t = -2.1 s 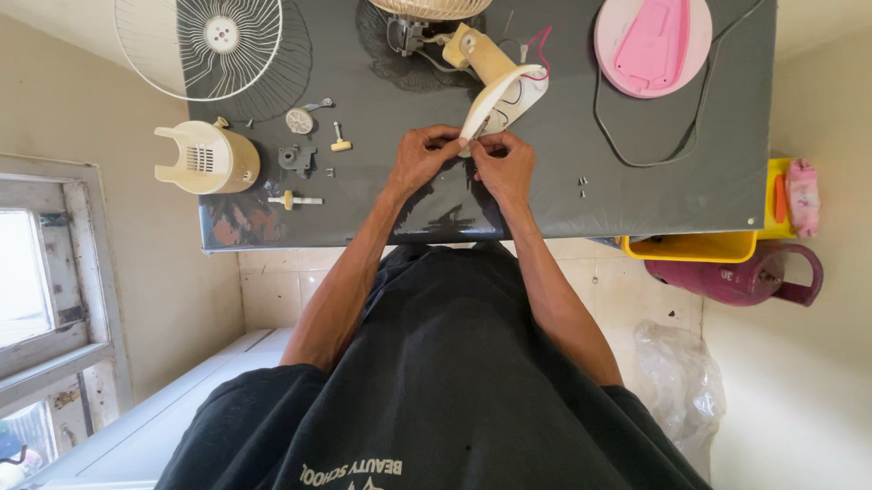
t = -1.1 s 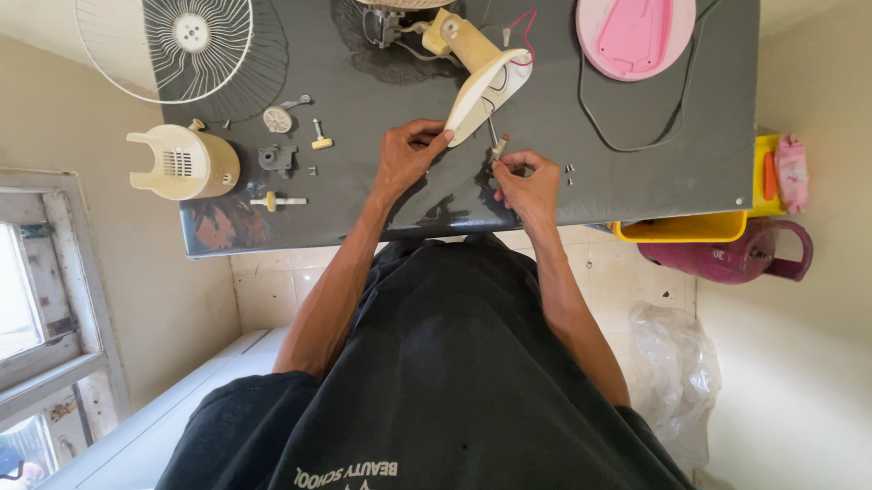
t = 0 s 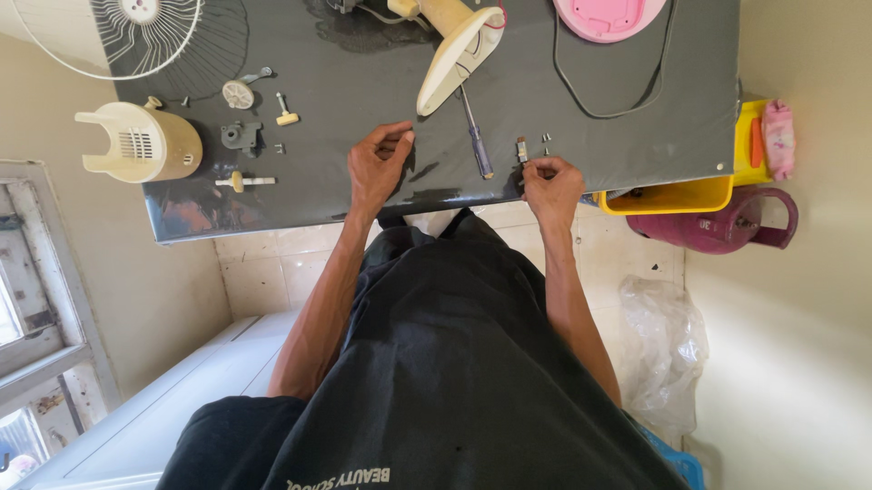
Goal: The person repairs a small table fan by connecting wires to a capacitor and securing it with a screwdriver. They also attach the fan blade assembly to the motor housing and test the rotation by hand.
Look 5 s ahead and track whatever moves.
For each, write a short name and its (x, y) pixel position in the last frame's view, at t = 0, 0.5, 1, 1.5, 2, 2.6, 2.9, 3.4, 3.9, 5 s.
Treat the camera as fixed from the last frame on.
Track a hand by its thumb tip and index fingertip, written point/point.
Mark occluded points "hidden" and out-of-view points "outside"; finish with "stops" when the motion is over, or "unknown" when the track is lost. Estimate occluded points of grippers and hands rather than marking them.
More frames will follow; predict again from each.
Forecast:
cream fan base with neck: (458, 44) (458, 44) (458, 44) (438, 37) (422, 47) (428, 65) (429, 61) (419, 61) (423, 55) (426, 52)
small rectangular switch: (522, 150) (525, 148) (525, 132) stops
left hand: (410, 135)/(406, 123) (412, 136)/(410, 125) (422, 130)/(401, 92) (410, 95)/(409, 58) (388, 86)/(383, 61) outside/(351, 11) outside/(397, 12) outside outside/(396, 0) outside
right hand: (530, 164)/(531, 166) (530, 161)/(532, 166) (549, 151)/(547, 150) (477, 29)/(479, 12) (459, 48)/(462, 42) outside (415, 6)/outside (398, 11)/(432, 2) (400, 1)/(416, 15) (411, 16)/(430, 30)

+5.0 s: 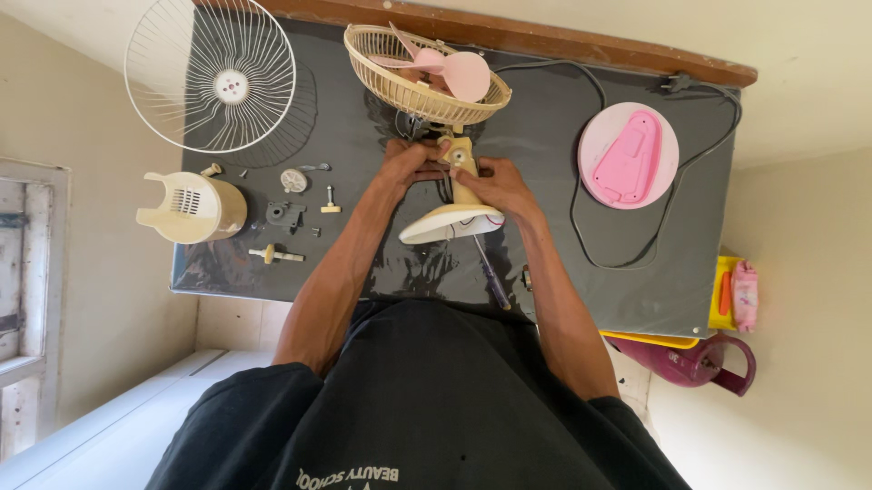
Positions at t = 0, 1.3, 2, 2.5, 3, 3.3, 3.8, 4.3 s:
cream fan base with neck: (461, 208) (449, 174) hidden hidden hidden hidden hidden hidden
fan head with cream guard and pink blades: (426, 75) (454, 9) (504, 47) (459, 106) (447, 102) (460, 107) (471, 127) (474, 138)
left hand: (447, 144)/(444, 146) (356, 16)/outside (403, 110)/outside (349, 111)/(382, 86) (339, 126)/(377, 100) (350, 130)/(385, 102) (364, 136)/(393, 102) (377, 152)/(403, 94)
right hand: (454, 174)/(466, 181) (531, 68)/(548, 13) (572, 117)/(630, 35) (537, 157)/(585, 114) (453, 203)/(448, 166) (423, 207)/(408, 164) (437, 171)/(438, 119) (454, 221)/(486, 177)

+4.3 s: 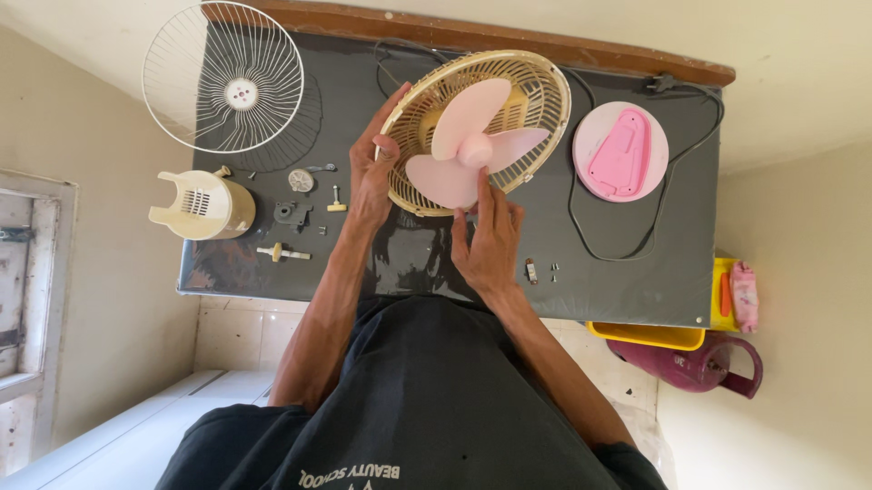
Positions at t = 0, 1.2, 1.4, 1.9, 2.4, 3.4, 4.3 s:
cream fan base with neck: hidden hidden hidden hidden hidden (490, 114) (512, 99)
fan head with cream guard and pink blades: (473, 135) (479, 142) (474, 135) (424, 114) (418, 107) (466, 174) (468, 179)
left hand: (384, 141)/(406, 92) (416, 149)/(426, 92) (392, 138)/(407, 91) (311, 114)/(359, 94) (306, 107)/(354, 78) (414, 192)/(420, 137) (410, 196)/(429, 150)
right hand: (456, 212)/(486, 168) (443, 224)/(471, 174) (446, 224)/(463, 169) (510, 188)/(540, 157) (495, 152)/(521, 121) (504, 140)/(513, 105) (529, 132)/(539, 94)

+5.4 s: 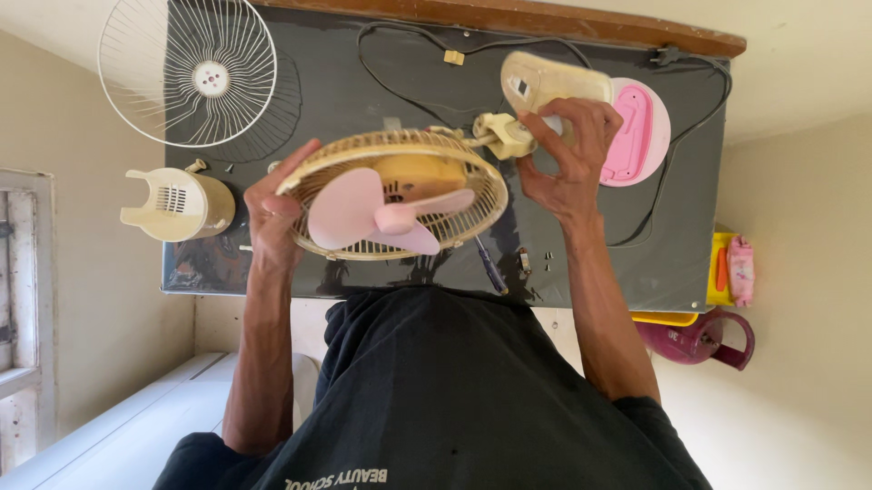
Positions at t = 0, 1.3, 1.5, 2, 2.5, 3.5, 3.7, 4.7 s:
cream fan base with neck: (545, 101) (516, 140) (525, 158) (527, 156) (529, 155) (506, 126) (512, 127) (523, 143)
fan head with cream guard and pink blades: (392, 195) (405, 125) (445, 146) (457, 149) (451, 139) (415, 111) (419, 120) (475, 225)
left hand: (284, 196)/(314, 149) (253, 137)/(315, 100) (296, 146)/(357, 119) (315, 139)/(373, 112) (311, 119)/(377, 95) (268, 101)/(351, 80) (272, 106)/(345, 80) (449, 262)/(471, 207)
right hand: (527, 151)/(523, 118) (504, 127)/(524, 93) (503, 145)/(516, 113) (519, 153)/(527, 120) (520, 147)/(541, 110) (481, 134)/(509, 91) (489, 138)/(510, 91) (509, 213)/(519, 212)

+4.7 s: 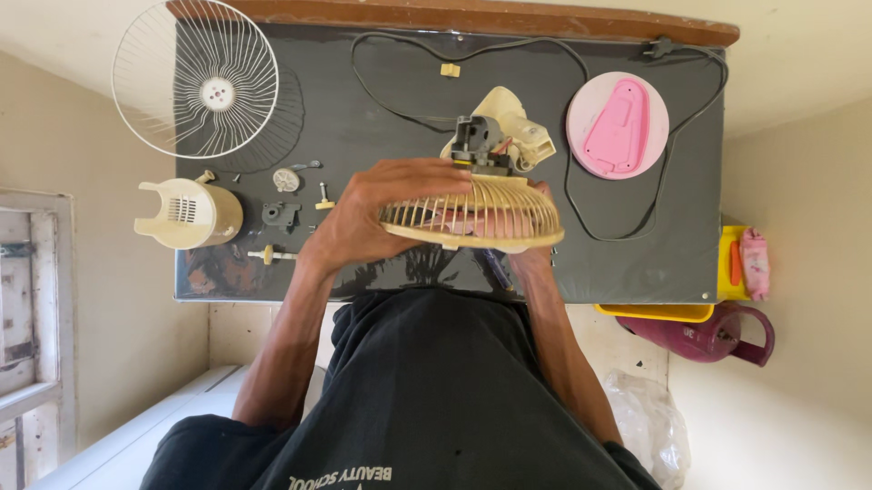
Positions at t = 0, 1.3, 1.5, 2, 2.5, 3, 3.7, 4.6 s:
cream fan base with neck: (510, 129) (510, 129) (510, 129) (515, 130) (519, 130) (495, 190) (453, 183) (482, 142)
fan head with cream guard and pink blades: (471, 210) (450, 155) (444, 149) (418, 116) (391, 100) (318, 117) (320, 149) (355, 145)
left hand: (446, 241)/(463, 183) (340, 186)/(372, 157) (377, 173)/(378, 151) (337, 134)/(356, 111) (331, 111)/(353, 94) (347, 92)/(366, 79) (366, 113)/(386, 101) (366, 102)/(385, 93)
right hand: (507, 200)/(516, 199) (474, 186)/(482, 156) (465, 188)/(472, 156) (453, 182)/(468, 150) (489, 132)/(527, 87) (493, 163)/(504, 128) (465, 157)/(477, 127) (491, 152)/(495, 125)

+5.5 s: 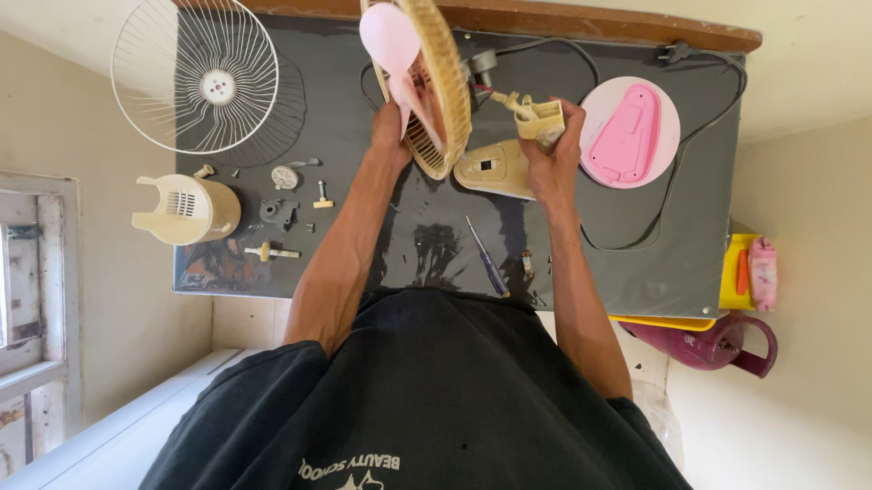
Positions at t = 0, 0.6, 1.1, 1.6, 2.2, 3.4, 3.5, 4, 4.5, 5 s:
cream fan base with neck: (515, 158) (523, 174) (532, 188) (524, 179) (530, 192) (496, 203) stops
fan head with cream guard and pink blades: (420, 79) (422, 58) (439, 60) (440, 52) (455, 108) (414, 119) stops
left hand: (400, 85)/(416, 86) (387, 79)/(410, 81) (379, 96)/(391, 99) (381, 93)/(395, 98) (404, 101)/(381, 115) (410, 263)/(407, 253) (398, 267)/(391, 253) (390, 276)/(377, 240) (384, 273)/(373, 240) (373, 265)/(364, 234)
right hand: (524, 135)/(553, 102) (526, 141)/(546, 110) (524, 154)/(539, 126) (527, 148)/(538, 123) (537, 147)/(554, 127) (500, 258)/(505, 236) (492, 259)/(498, 235) (401, 267)/(404, 237) (400, 261)/(403, 233) (398, 258)/(399, 233)

